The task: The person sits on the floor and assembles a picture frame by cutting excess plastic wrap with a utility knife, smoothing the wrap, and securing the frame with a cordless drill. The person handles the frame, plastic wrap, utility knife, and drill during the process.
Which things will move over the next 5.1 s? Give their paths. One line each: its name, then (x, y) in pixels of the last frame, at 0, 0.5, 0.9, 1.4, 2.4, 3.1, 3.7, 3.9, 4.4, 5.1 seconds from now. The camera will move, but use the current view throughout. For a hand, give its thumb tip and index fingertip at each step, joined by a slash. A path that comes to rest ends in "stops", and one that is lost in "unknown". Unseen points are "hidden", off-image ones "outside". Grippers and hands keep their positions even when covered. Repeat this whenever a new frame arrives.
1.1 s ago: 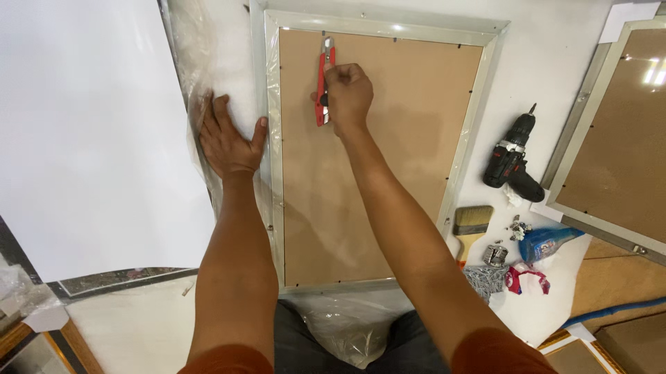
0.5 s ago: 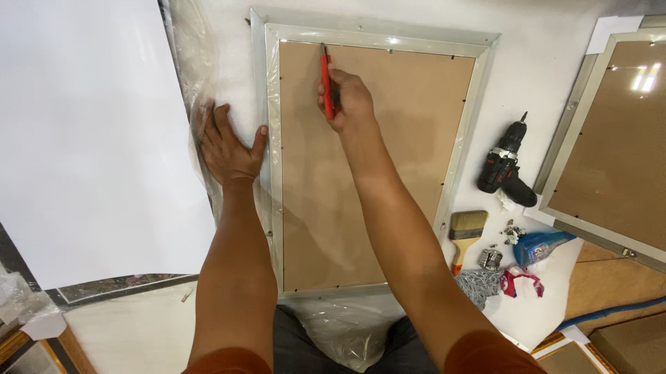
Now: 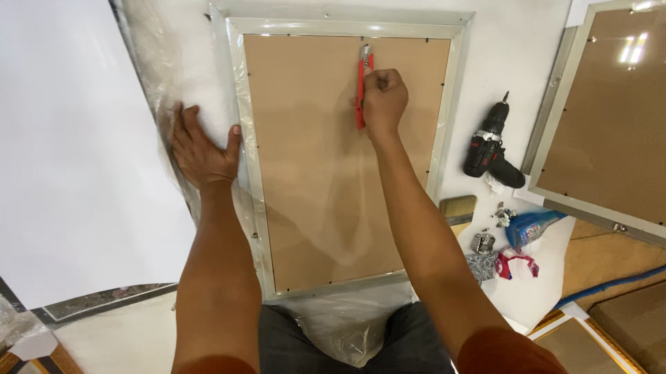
red utility knife: (364, 87) (361, 83) (374, 75) (425, 88) (417, 115) (409, 92) (413, 118) (402, 171) (399, 182) (410, 191)
left hand: (238, 124)/(193, 107) (239, 124)/(192, 105) (238, 124)/(193, 106) (238, 122)/(192, 104) (237, 121)/(190, 102) (236, 118)/(187, 101) (236, 120)/(189, 103) (233, 121)/(187, 103) (230, 125)/(184, 107) (230, 129)/(179, 110)
right hand: (368, 68)/(367, 80) (367, 63)/(365, 75) (379, 57)/(371, 63) (432, 69)/(430, 81) (432, 97)/(423, 103) (431, 86)/(419, 84) (430, 111)/(423, 108) (419, 159)/(408, 158) (416, 176)/(406, 175) (422, 181)/(418, 179)

